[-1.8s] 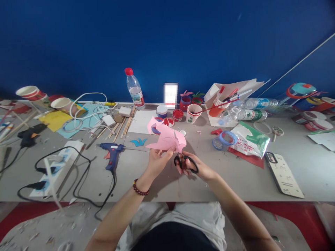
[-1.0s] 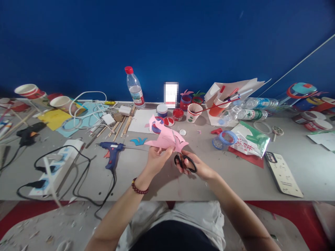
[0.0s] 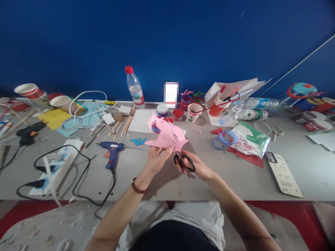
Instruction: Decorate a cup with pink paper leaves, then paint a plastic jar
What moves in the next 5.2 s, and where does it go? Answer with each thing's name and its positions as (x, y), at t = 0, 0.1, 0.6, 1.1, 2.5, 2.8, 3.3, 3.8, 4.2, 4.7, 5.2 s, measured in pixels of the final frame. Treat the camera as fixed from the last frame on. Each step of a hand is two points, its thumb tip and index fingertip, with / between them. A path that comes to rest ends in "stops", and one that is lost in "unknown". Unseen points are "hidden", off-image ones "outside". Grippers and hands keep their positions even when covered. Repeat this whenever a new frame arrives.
left hand: (175, 146)/(173, 147) (174, 146)/(173, 147) (174, 146)/(173, 148) (174, 146)/(174, 148) (170, 142)/(168, 149) stops

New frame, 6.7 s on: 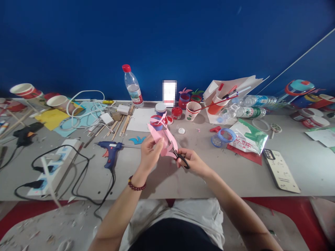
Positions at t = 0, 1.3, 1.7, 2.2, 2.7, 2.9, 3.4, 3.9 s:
left hand: (163, 138)/(160, 148) (163, 139)/(160, 149) (162, 138)/(159, 148) (162, 137)/(157, 147) (161, 137)/(161, 141) stops

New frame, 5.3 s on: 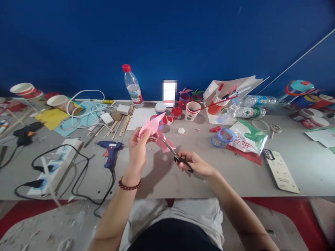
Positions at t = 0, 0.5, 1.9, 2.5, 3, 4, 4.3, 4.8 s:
black-handled scissors: (175, 155) (183, 158) (180, 154) (180, 154) (180, 153) (178, 153) stops
pink paper sheet: (156, 132) (162, 141) (169, 153) (169, 154) (170, 152) stops
left hand: (151, 130)/(151, 132) (157, 136)/(157, 137) (167, 144)/(166, 151) (168, 143)/(167, 151) (161, 137)/(157, 132) (168, 143)/(169, 149) stops
right hand: (177, 164)/(179, 163) (192, 167)/(188, 168) (186, 164)/(184, 163) (184, 164)/(184, 163) (184, 162)/(184, 163) (183, 162)/(182, 162) stops

